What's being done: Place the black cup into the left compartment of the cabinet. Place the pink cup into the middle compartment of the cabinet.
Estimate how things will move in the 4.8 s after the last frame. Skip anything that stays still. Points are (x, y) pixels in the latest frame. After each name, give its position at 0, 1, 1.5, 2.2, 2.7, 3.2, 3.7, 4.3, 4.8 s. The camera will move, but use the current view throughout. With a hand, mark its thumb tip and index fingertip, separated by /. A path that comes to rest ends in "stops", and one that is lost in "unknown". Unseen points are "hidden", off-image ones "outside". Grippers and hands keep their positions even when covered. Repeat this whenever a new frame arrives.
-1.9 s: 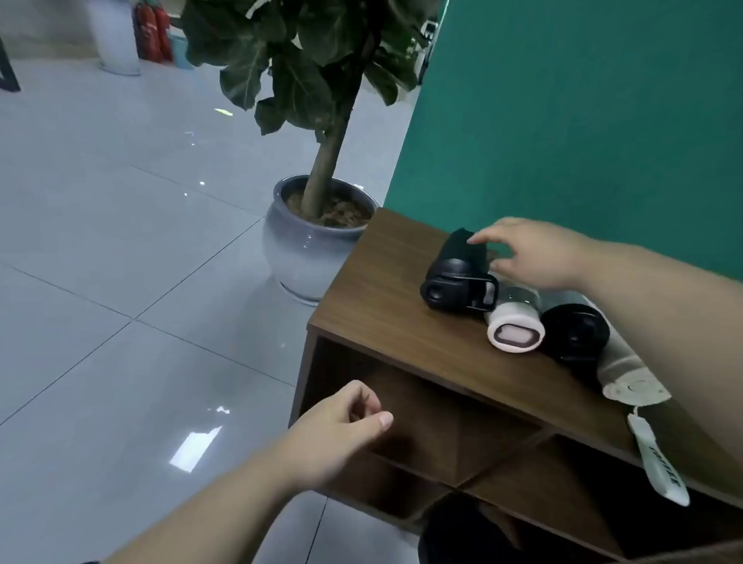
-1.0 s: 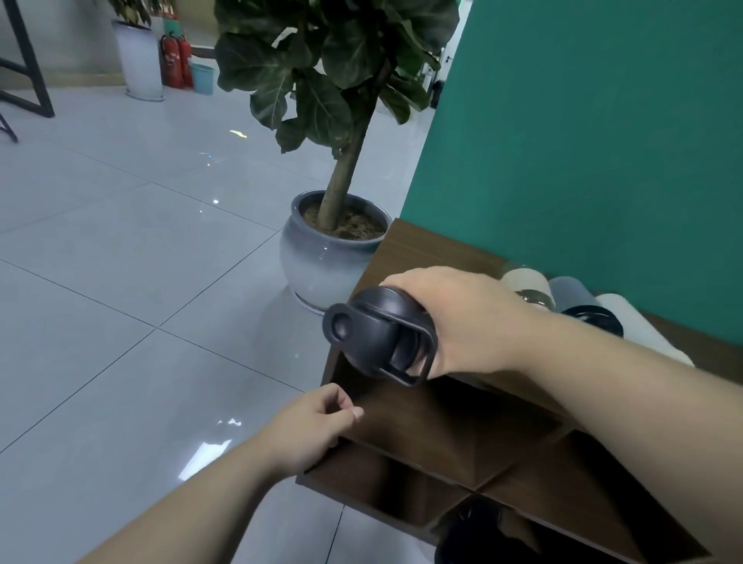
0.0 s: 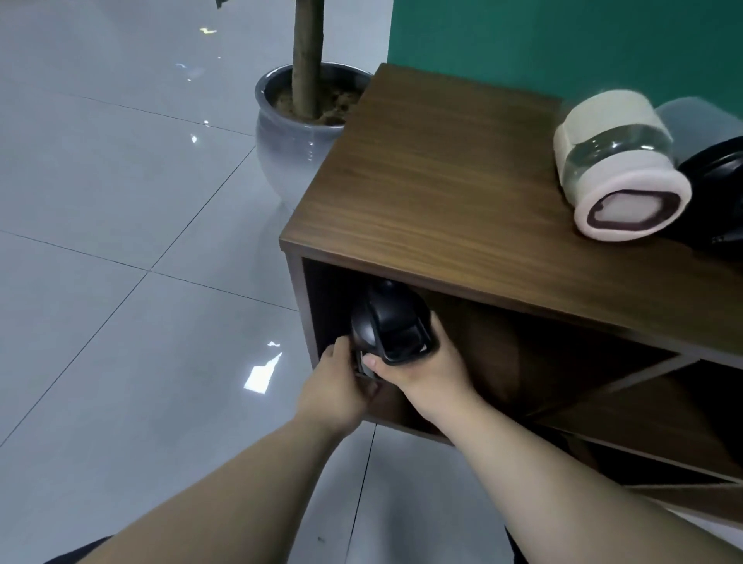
glass cup with pink lid: (619, 165) (619, 165) (619, 165) (619, 165) (619, 165) (615, 147) (580, 190) (501, 438) (479, 358)
left hand: (380, 372)/(362, 355) (367, 368)/(353, 347) (355, 364)/(349, 338) (362, 401)/(356, 369) (453, 444)/(436, 396) (468, 425)/(459, 409) (460, 413)/(456, 400) (478, 490)/(444, 428) (472, 397)/(446, 372)
right hand: (358, 367)/(394, 318) (353, 361)/(402, 326) (349, 353)/(405, 335) (387, 393)/(430, 343) (638, 350)/(679, 305) (593, 125)/(644, 205) (667, 166)/(724, 149) (490, 460)/(516, 398) (477, 370)/(488, 327)

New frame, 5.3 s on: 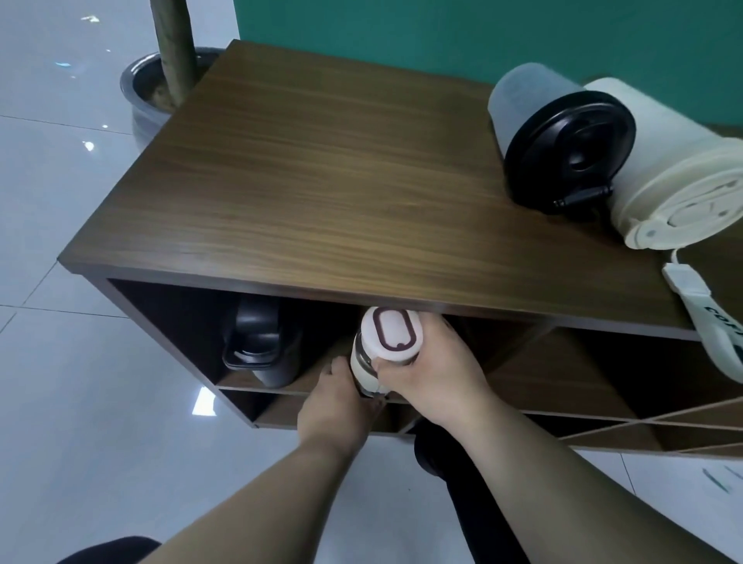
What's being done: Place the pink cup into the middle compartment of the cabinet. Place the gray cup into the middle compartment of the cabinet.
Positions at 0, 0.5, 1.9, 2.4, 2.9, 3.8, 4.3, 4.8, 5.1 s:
gray shaker cup with black lid: (557, 137) (557, 137) (557, 137) (541, 119) (531, 118) (691, 458) (544, 379) (530, 369) (533, 367)
left hand: (384, 391)/(351, 371) (378, 390)/(352, 368) (418, 403)/(416, 394) (422, 388)/(422, 381) (426, 399)/(426, 389) (549, 523)/(532, 408) (539, 420)/(511, 378) (522, 403)/(487, 371) (517, 398)/(475, 364)
right hand: (371, 364)/(387, 316) (374, 365)/(398, 311) (560, 290)/(609, 234) (563, 66)/(593, 175) (557, 73)/(610, 167) outside (568, 396)/(561, 319) (549, 384)/(538, 325) (548, 383)/(555, 333)

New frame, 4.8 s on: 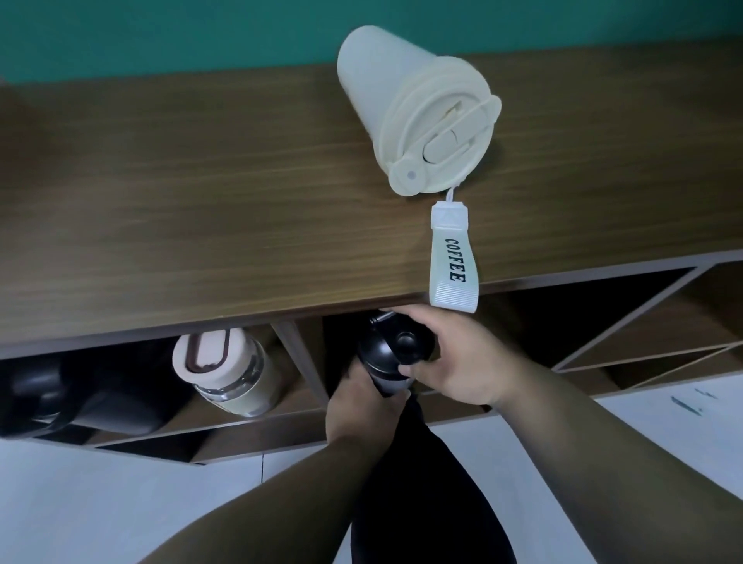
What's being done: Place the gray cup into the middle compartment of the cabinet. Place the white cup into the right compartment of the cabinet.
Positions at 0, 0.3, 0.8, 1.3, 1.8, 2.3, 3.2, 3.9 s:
white coffee cup with strap: (417, 110) (417, 110) (417, 110) (417, 110) (417, 110) (410, 94) outside (504, 329)
left hand: (408, 387)/(377, 361) (405, 383)/(366, 357) (392, 390)/(359, 344) (397, 422)/(356, 362) (390, 308)/(371, 356) (354, 213)/(313, 266) (574, 499)/(543, 352) (509, 376)/(471, 328)
right hand: (399, 367)/(378, 308) (402, 366)/(388, 313) (399, 367)/(400, 301) (432, 411)/(482, 313) (514, 259)/(552, 184) (359, 115)/(514, 104) unknown

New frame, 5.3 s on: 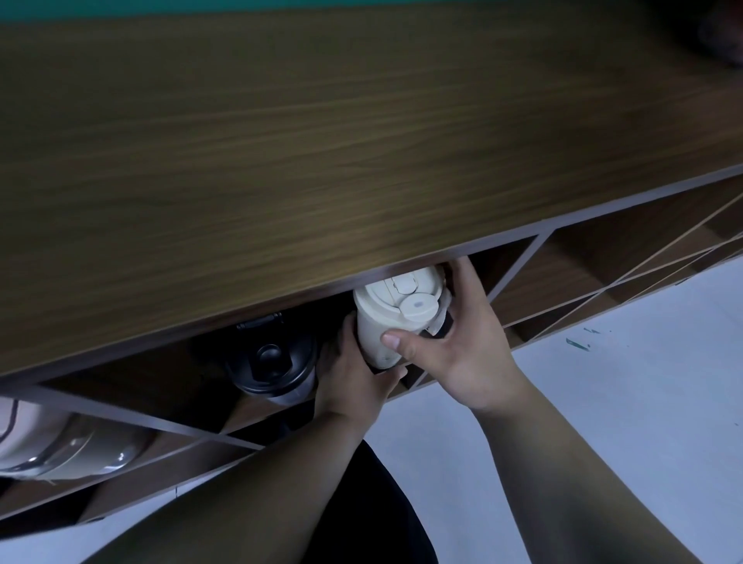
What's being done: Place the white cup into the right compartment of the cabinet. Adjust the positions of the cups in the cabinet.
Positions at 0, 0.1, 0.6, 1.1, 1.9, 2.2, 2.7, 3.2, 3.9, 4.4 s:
glass cup with pink lid: (64, 442) (64, 442) (64, 442) (64, 442) (64, 442) (64, 442) (64, 442) (37, 430) (58, 426) (47, 429)
left hand: (405, 362)/(357, 313) (406, 360)/(364, 322) (397, 365)/(364, 329) (371, 436)/(349, 394) (290, 394)/(267, 348) (289, 395)/(262, 351) (257, 467)/(239, 418) (29, 532)/(27, 465) (44, 470)/(27, 402) (56, 468)/(30, 411)
right hand: (384, 335)/(421, 245) (385, 333)/(415, 252) (388, 327)/(412, 259) (386, 387)/(403, 325) (251, 380)/(285, 303) (256, 383)/(285, 306) (227, 418)/(250, 323) outside outside outside

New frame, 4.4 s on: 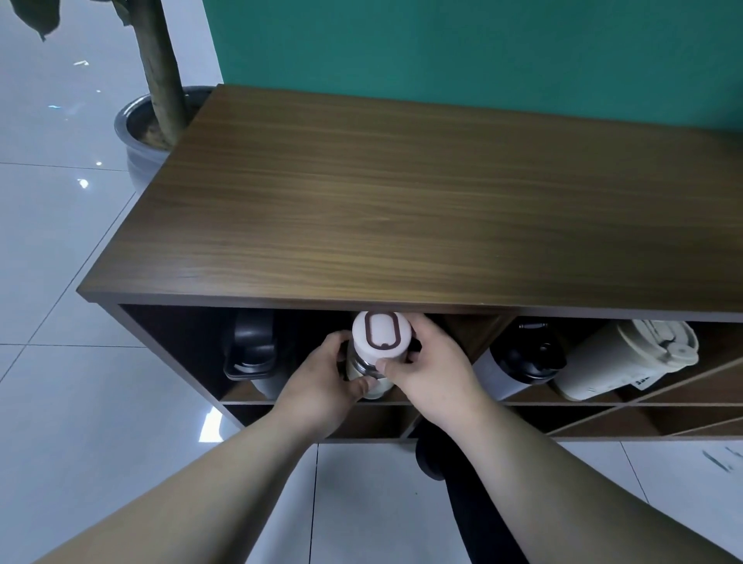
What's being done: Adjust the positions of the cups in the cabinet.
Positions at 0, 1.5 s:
left hand: (376, 380)/(360, 337) (266, 384)/(259, 344)
right hand: (378, 365)/(379, 320) (248, 354)/(269, 316)

